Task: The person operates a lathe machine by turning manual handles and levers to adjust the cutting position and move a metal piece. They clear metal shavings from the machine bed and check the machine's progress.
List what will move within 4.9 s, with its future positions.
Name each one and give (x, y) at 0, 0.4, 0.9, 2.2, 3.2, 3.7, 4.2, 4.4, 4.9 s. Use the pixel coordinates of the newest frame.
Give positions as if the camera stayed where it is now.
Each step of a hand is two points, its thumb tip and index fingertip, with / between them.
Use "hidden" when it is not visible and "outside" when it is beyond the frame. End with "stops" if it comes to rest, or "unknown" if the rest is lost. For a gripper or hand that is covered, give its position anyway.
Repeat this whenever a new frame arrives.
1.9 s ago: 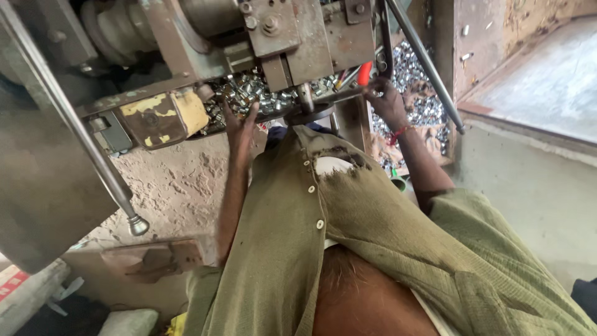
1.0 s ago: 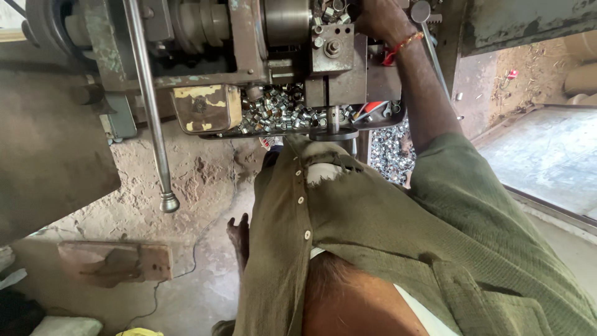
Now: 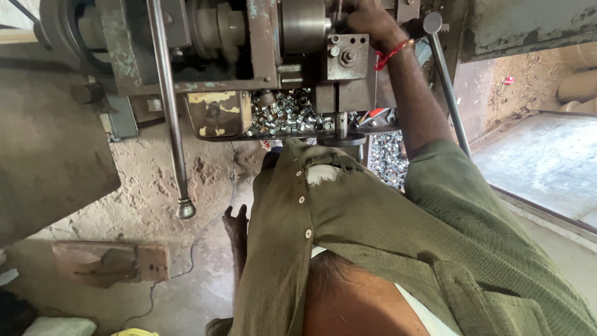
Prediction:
long steel lever with knob: (170, 107) (170, 107) (170, 107) (170, 107) (29, 85) (17, 63) (4, 34) (3, 30) (6, 35)
black lathe handwheel: (341, 140) (341, 140) (341, 140) (341, 140) (298, 148) (308, 136) (299, 122) (298, 122) (295, 118)
left hand: (245, 201)/(229, 203) (257, 207)/(241, 206) (256, 212)/(247, 212) (83, 206)/(106, 198) outside outside outside outside outside
right hand: (347, 17)/(335, 10) (376, 28)/(379, 19) (359, 203)/(366, 197) (332, 194)/(330, 192) (294, 166)/(294, 162) (286, 158)/(292, 160) (281, 168)/(284, 168) (317, 173)/(314, 179) (317, 178)/(314, 187)

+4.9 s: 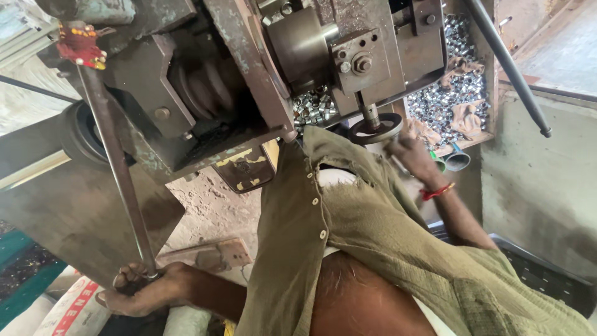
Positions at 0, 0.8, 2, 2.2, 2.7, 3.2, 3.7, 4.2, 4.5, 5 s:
long steel lever with knob: (118, 168) (119, 170) (119, 167) (117, 165) (125, 166) (132, 172) (120, 171) stops
left hand: (102, 298)/(110, 284) (103, 301)/(100, 291) (105, 298)/(100, 289) (104, 299)/(110, 286) (112, 305)/(115, 289) (125, 304)/(125, 284) (104, 306)/(109, 290) (99, 307)/(104, 293) (101, 305)/(105, 292) (102, 302)/(108, 288)
right hand: (390, 145)/(386, 153) (393, 129)/(377, 146) (386, 131)/(381, 145) (355, 137)/(359, 138) (369, 138)/(367, 135) (354, 139)/(354, 132) (373, 150)/(369, 151) (382, 139)/(371, 152) (408, 125)/(385, 138) (357, 144)/(357, 147)

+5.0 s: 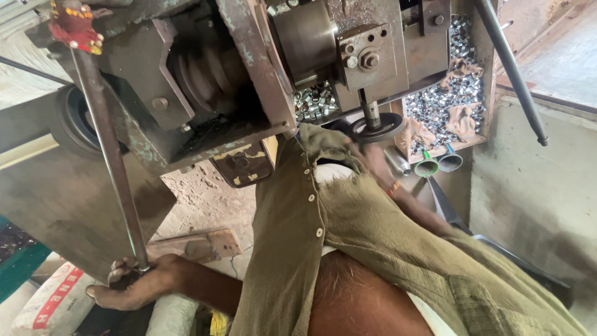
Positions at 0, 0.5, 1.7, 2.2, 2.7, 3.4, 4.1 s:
right hand: (357, 137)/(356, 141) (356, 142)/(356, 143) (405, 120)/(382, 130) (360, 135)/(361, 141) (355, 138)/(353, 145) (369, 131)/(366, 126) (407, 119)/(384, 136)

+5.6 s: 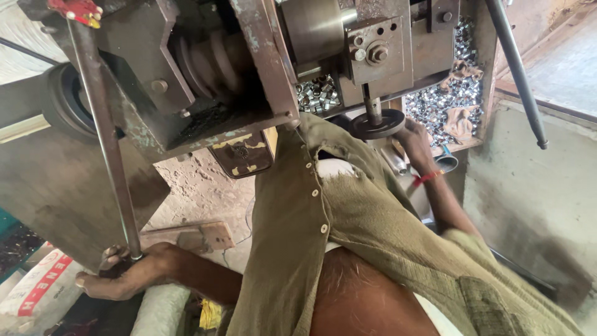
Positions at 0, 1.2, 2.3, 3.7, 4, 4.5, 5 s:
right hand: (382, 133)/(378, 127) (354, 135)/(353, 138) (372, 134)/(368, 131) (388, 135)/(381, 143) (366, 129)/(361, 132) (378, 134)/(372, 130) (405, 120)/(384, 121)

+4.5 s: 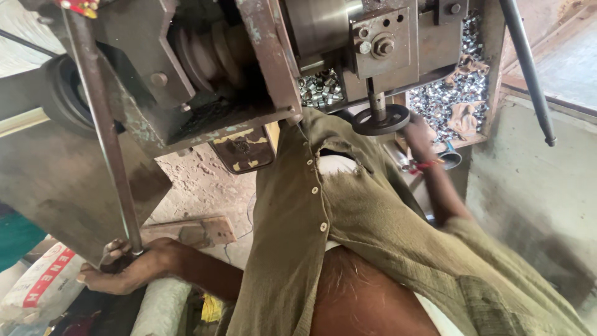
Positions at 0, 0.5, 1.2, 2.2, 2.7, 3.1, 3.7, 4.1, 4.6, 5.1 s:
left hand: (84, 280)/(87, 261) (83, 280)/(90, 259) (84, 278)/(87, 259) (85, 280)/(90, 258) (84, 281)/(91, 257) (85, 283)/(92, 259) (108, 271)/(90, 265) (126, 249)/(100, 273) (89, 285)/(101, 257) (86, 280)/(93, 259)
right hand: (384, 127)/(378, 123) (413, 113)/(391, 114) (352, 128)/(355, 134) (387, 131)/(380, 124) (403, 117)/(386, 123) (419, 111)/(394, 126) (396, 135)/(387, 134) (379, 127)/(373, 124) (365, 130)/(364, 124) (418, 113)/(396, 113)

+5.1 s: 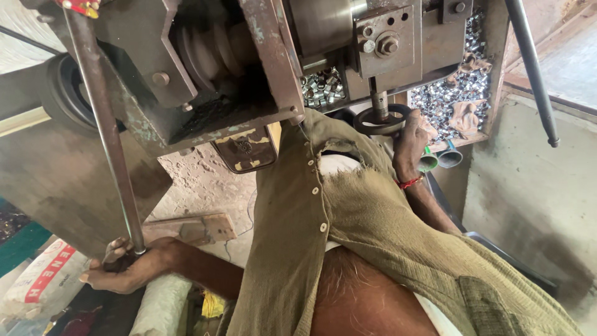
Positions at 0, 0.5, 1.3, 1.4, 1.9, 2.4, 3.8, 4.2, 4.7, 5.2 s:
left hand: (85, 280)/(91, 258) (86, 280)/(93, 258) (95, 274)/(96, 260) (86, 279)/(94, 256) (83, 281)/(93, 256) (86, 281)/(94, 255) (87, 280)/(96, 255) (90, 279)/(94, 255) (91, 278)/(96, 255) (117, 256)/(84, 273)
right hand: (419, 113)/(396, 113) (357, 127)/(362, 135) (367, 128)/(366, 124) (374, 134)/(372, 128) (390, 123)/(380, 137) (419, 110)/(396, 129) (382, 121)/(378, 117) (409, 115)/(390, 120) (402, 119)/(390, 134) (391, 137)/(384, 146)

